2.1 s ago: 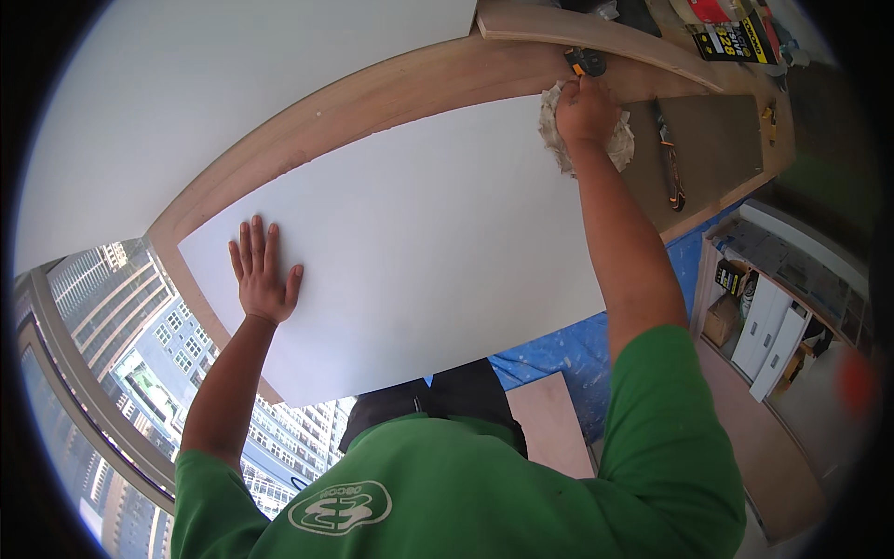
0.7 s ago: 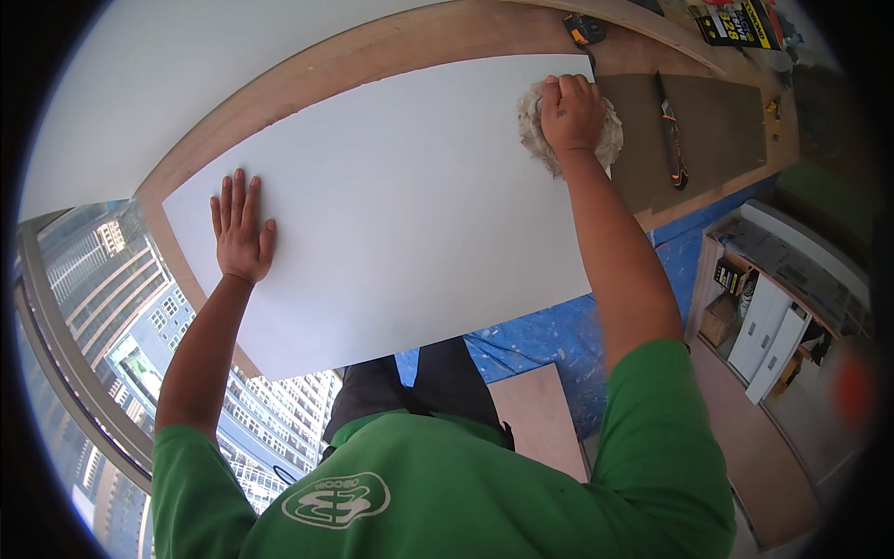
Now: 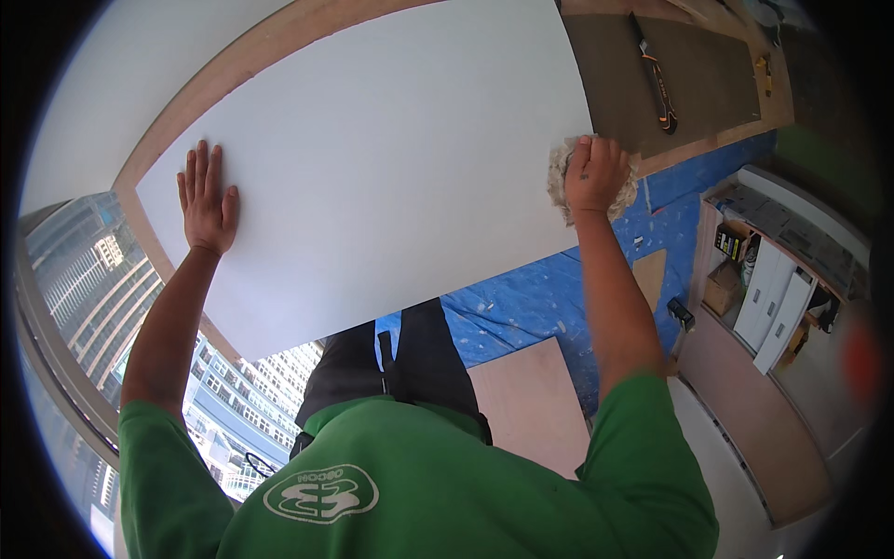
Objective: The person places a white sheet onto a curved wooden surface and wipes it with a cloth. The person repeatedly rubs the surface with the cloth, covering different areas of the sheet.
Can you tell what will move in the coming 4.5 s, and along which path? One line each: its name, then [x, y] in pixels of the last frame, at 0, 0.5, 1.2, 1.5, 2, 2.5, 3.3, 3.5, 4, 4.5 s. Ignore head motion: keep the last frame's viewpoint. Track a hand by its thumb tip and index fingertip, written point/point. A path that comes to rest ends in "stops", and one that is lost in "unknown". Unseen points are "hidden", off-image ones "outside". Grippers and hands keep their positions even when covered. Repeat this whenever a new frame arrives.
crumpled beige cloth: [592, 179] [505, 206] [284, 83] [273, 93] [411, 146] [358, 172] [227, 162] [188, 198] [199, 199] [280, 112]
left hand: [229, 185]/[217, 144] [234, 189]/[221, 147] [243, 185]/[222, 144] [229, 184]/[197, 152] [234, 178]/[209, 142] [320, 176]/[309, 132] [264, 137]/[236, 107] [206, 160]/[178, 149] [216, 155]/[185, 150] [338, 97]/[318, 57]
right hand: [579, 141]/[584, 152] [486, 155]/[494, 168] [236, 75]/[250, 73] [233, 78]/[247, 77] [378, 107]/[395, 115] [507, 118]/[518, 109] [501, 67]/[521, 47] [500, 67]/[520, 46] [486, 70]/[509, 48] [478, 72]/[503, 49]

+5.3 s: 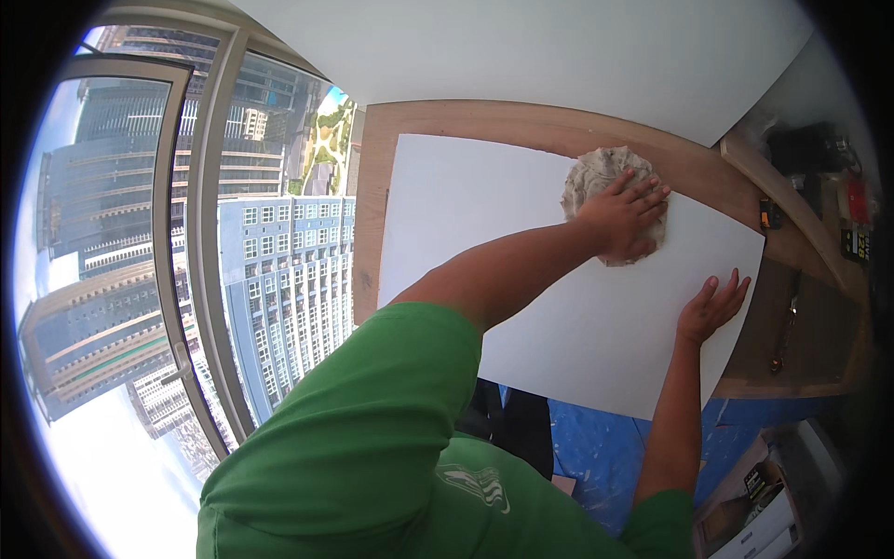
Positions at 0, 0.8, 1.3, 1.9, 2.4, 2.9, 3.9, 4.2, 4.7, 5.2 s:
crumpled beige cloth: [615, 204] [418, 176] [405, 262] [427, 176] [452, 299] [629, 347] [606, 330] [623, 331] [680, 348] [696, 348]
left hand: [651, 245]/[662, 202] [459, 163]/[430, 127] [436, 259]/[407, 223] [459, 171]/[439, 133] [483, 329]/[493, 291] [636, 391]/[659, 369] [607, 374]/[633, 360] [622, 370]/[651, 357] [670, 369]/[697, 358] [689, 368]/[717, 354]
right hand: [714, 278]/[737, 270] [716, 271]/[741, 265] [714, 250]/[740, 238] [716, 228]/[738, 214] [686, 246]/[711, 230] [686, 247]/[710, 231] [678, 238]/[705, 229] [693, 244]/[711, 232] [672, 433]/[674, 425] [615, 434]/[620, 430]

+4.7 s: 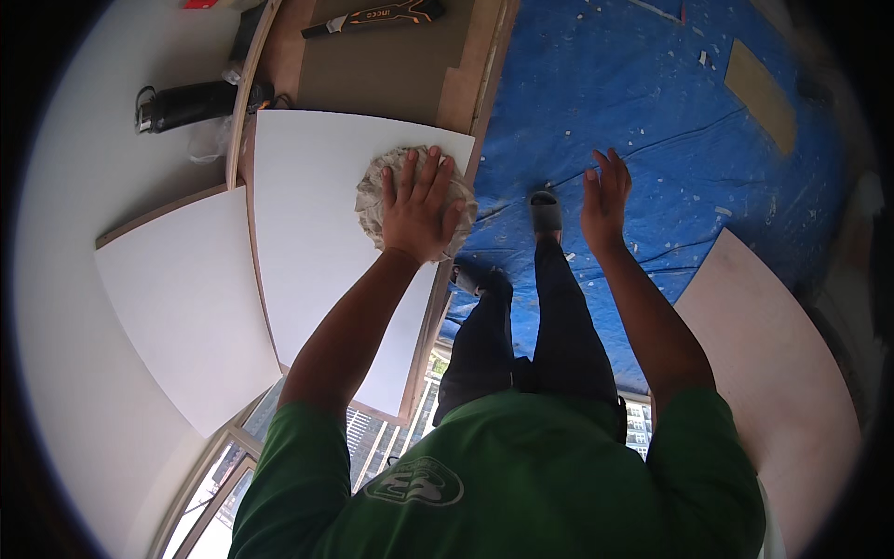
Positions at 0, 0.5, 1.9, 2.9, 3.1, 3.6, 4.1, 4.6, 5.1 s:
crumpled beige cloth: [415, 203] [417, 176] [320, 341] [305, 167] [298, 149] [321, 267] [367, 375] [297, 222] [333, 248]
left hand: [457, 201]/[445, 158] [458, 170]/[438, 125] [311, 322]/[296, 324] [322, 137]/[296, 121] [315, 119]/[290, 106] [337, 246]/[309, 229] [384, 361]/[360, 344] [315, 202]/[290, 185] unknown
right hand: [587, 171]/[594, 152] [589, 244]/[600, 224] [566, 246]/[574, 219] [654, 278]/[670, 256] [643, 280]/[658, 255] [543, 268]/[550, 236] [590, 305]/[597, 289] [599, 306]/[605, 291] [586, 303]/[590, 284]

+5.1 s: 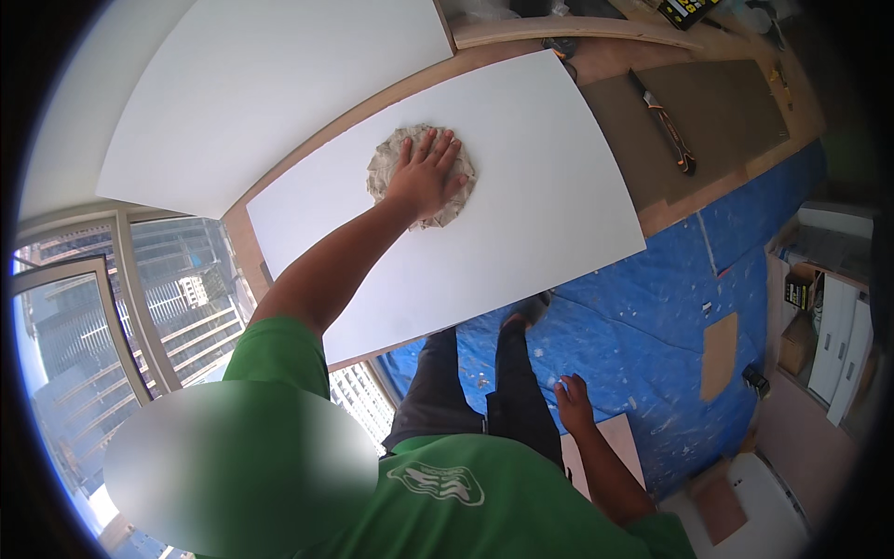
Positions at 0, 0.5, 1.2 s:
crumpled beige cloth: [458, 183] [469, 242] [476, 245]
right hand: [555, 389]/[562, 379] [510, 315]/[513, 294] [444, 261]/[449, 222]

